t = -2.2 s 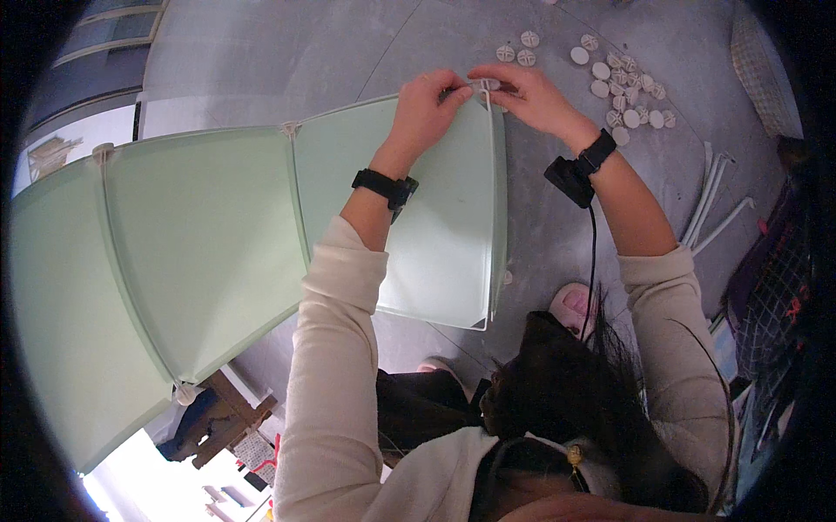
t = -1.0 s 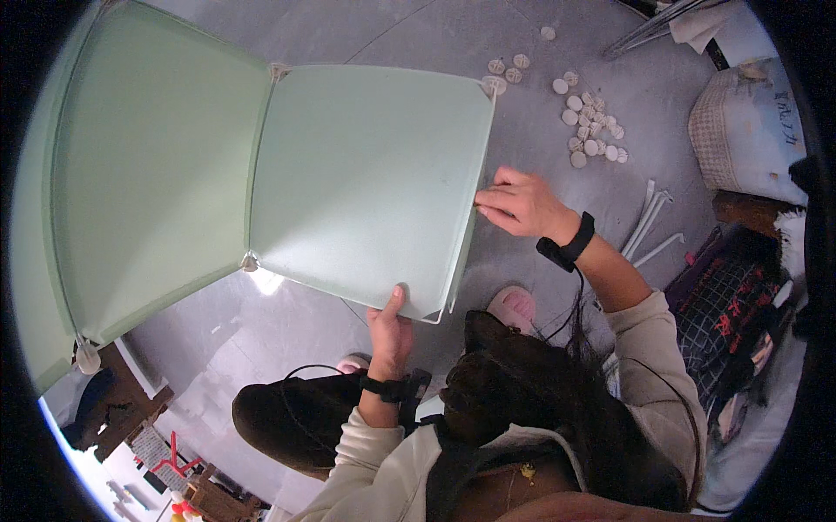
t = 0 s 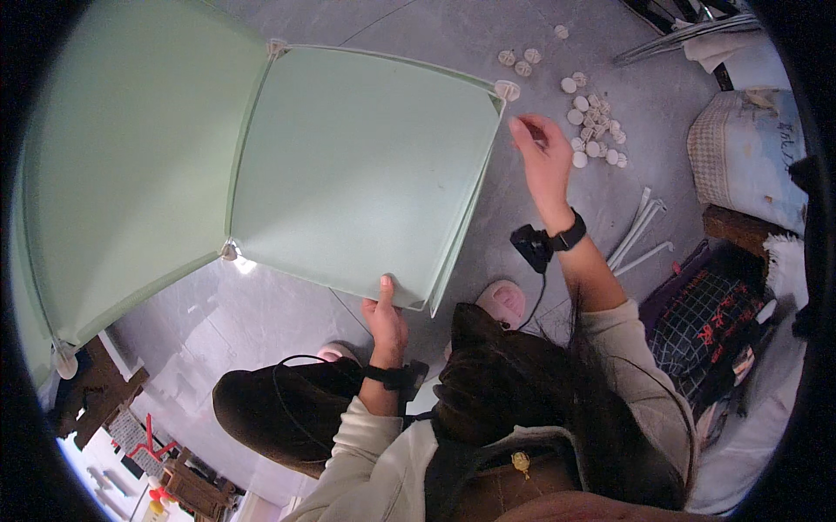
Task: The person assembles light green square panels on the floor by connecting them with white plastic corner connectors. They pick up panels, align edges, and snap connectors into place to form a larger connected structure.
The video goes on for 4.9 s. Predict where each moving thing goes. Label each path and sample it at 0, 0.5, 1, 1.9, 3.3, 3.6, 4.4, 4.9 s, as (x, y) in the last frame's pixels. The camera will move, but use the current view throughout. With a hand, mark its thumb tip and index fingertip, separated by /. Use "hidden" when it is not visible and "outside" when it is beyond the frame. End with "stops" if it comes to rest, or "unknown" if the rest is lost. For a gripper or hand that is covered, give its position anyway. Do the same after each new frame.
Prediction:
left hand: (383, 278)/(385, 274) (466, 165)/(458, 162) (484, 99)/(483, 93) (484, 100)/(487, 98) (479, 82)/(478, 72) (476, 90)/(477, 85) (381, 199)/(365, 189) (364, 306)/(364, 297)
right hand: (506, 133)/(509, 124) (502, 94)/(498, 80) (501, 94)/(493, 84) (508, 96)/(500, 84) (509, 103)/(507, 88) (519, 103)/(516, 90) stops

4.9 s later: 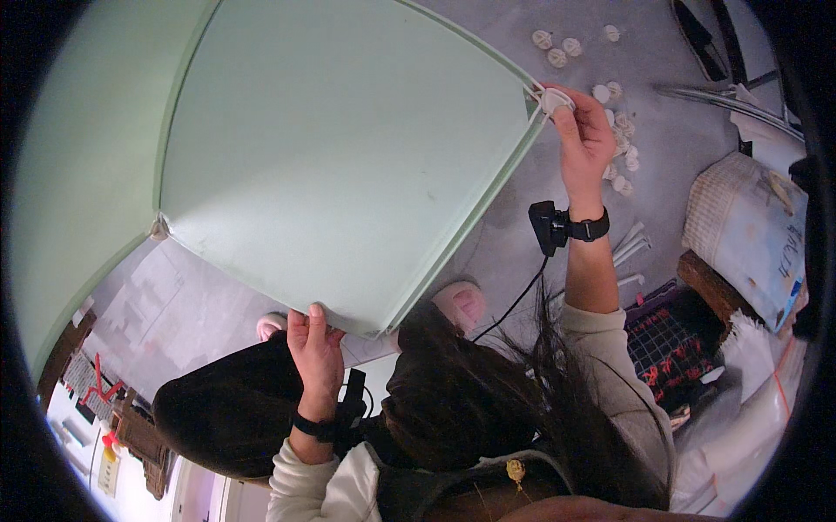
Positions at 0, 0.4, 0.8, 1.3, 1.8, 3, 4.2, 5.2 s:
light green panel cube assembly: (144, 130) (144, 123) (147, 125) (144, 123) (137, 125) (141, 118) (93, 154) (83, 139)
left hand: (313, 306)/(314, 292) (309, 310)/(310, 292) (309, 308)/(311, 294) (313, 301)/(310, 285) (158, 275)/(157, 257) (134, 210)/(148, 204) (164, 201)/(160, 196) (204, 152)/(242, 144)
right hand: (559, 110)/(560, 91) (559, 109)/(559, 89) (558, 109)/(558, 90) (556, 107)/(556, 91) (586, 48)/(519, 33) (531, 36)/(486, 56) (534, 42)/(507, 75) (561, 228)/(552, 219)

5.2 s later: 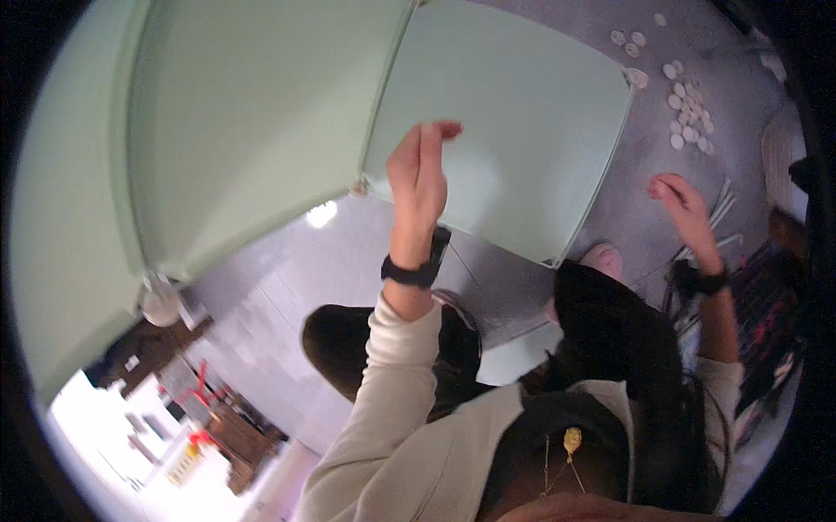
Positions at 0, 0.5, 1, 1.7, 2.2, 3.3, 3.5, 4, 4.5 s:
light green panel cube assembly: (300, 117) (276, 58) (300, 64) (244, 73) (303, 113) (313, 99) (299, 92) (302, 92) (307, 101)
left hand: (428, 131)/(448, 131) outside (453, 71)/(451, 54) (406, 3)/(397, 4) (376, 13)/(376, 14) outside (371, 0)/outside (351, 7)/(349, 4) (366, 3)/(360, 2)

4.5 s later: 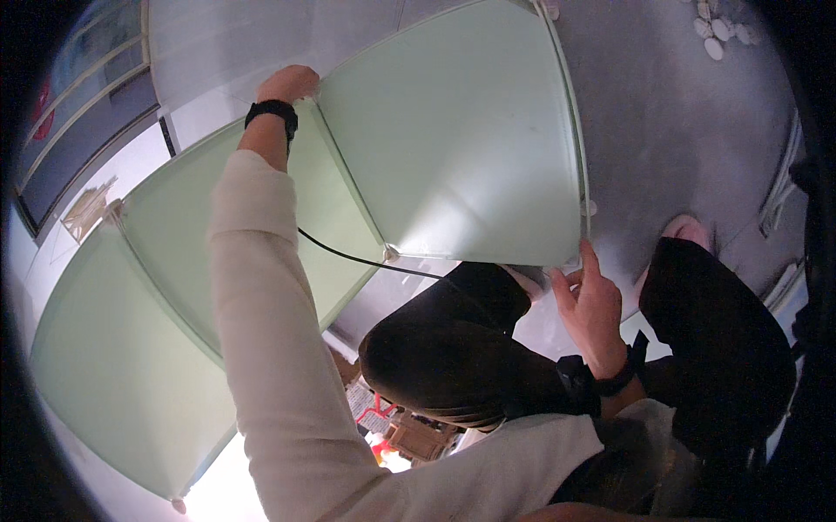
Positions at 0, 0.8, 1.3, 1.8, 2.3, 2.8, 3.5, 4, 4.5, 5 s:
light green panel cube assembly: (307, 215) (234, 231) (238, 237) (234, 241) (254, 216) (287, 218) (324, 202) (325, 207) (325, 235) (327, 250)
left hand: (307, 89)/(305, 89) (310, 73)/(304, 75) (313, 76)/(310, 79) (316, 74)/(311, 77) (320, 51)/(315, 50) (395, 241)/(398, 242) (383, 253)/(390, 235) (391, 244)/(395, 231) (382, 234)/(386, 219) (380, 243)/(385, 223)
right hand: (560, 273)/(578, 254) (561, 103)/(569, 114) (546, 98)/(553, 101) (544, 98)/(549, 101) (574, 84)/(588, 102) outside outside/(497, 2) outside outside outside

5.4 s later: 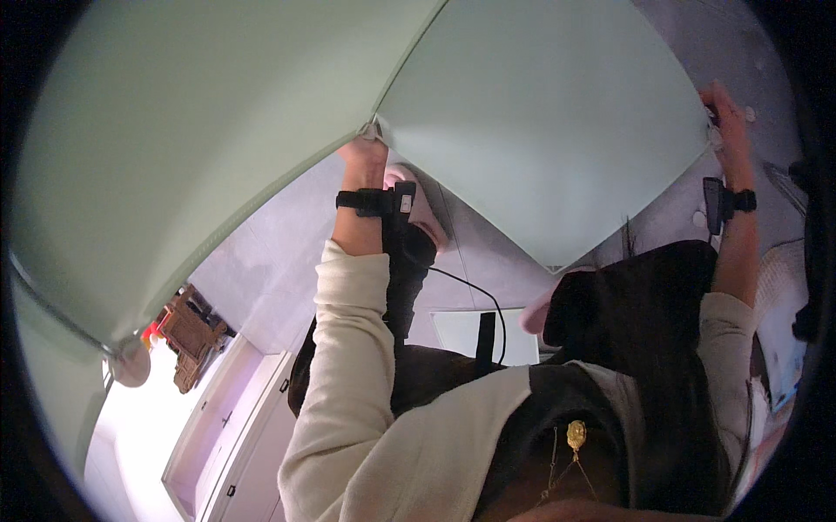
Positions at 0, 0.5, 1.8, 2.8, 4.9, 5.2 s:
light green panel cube assembly: (261, 85) (294, 12) outside outside (467, 5) (483, 11)
white round plastic connector: hidden hidden (683, 254) (599, 251) (593, 259) (592, 258)
left hand: (329, 109)/(346, 93) (318, 149)/(341, 126) (571, 220)/(576, 214) (592, 233)/(594, 223) (583, 230)/(589, 214) (584, 236)/(590, 216)
right hand: (714, 86)/(697, 93) (756, 175)/(741, 167) (675, 255)/(688, 246) (594, 257)/(609, 250) (592, 264)/(604, 254) (592, 263)/(603, 253)

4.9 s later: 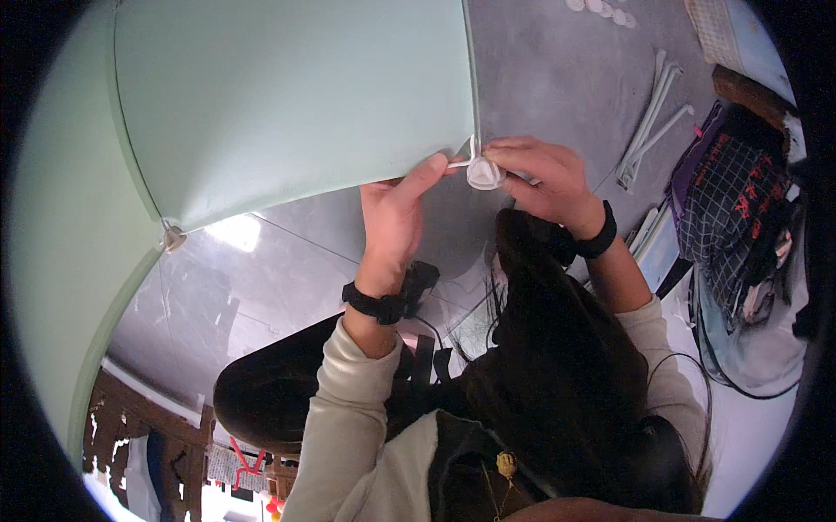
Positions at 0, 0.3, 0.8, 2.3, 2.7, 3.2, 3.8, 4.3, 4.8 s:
light green panel cube assembly: (91, 144) (91, 140) (86, 149) (65, 177) (63, 169) (76, 177) (95, 183) (42, 200) (39, 186)
white round plastic connector: (483, 172) (480, 173) (482, 170) hidden hidden (476, 155) (476, 146) (477, 148) (458, 153)
left hand: (434, 156)/(428, 132) (436, 162)/(426, 134) (432, 162)/(421, 137) (350, 139)/(370, 139) (362, 130)/(383, 144) (379, 131)/(389, 134) (396, 131)/(413, 147) (368, 156)/(391, 197) outside
right hand: (497, 178)/(490, 154) (495, 177)/(487, 155) (493, 176)/(487, 153) (399, 147)/(400, 97) (410, 117)/(411, 88) (512, 110)/(505, 81) (503, 89)/(484, 72) (457, 130)/(463, 78) (478, 118)/(459, 86)

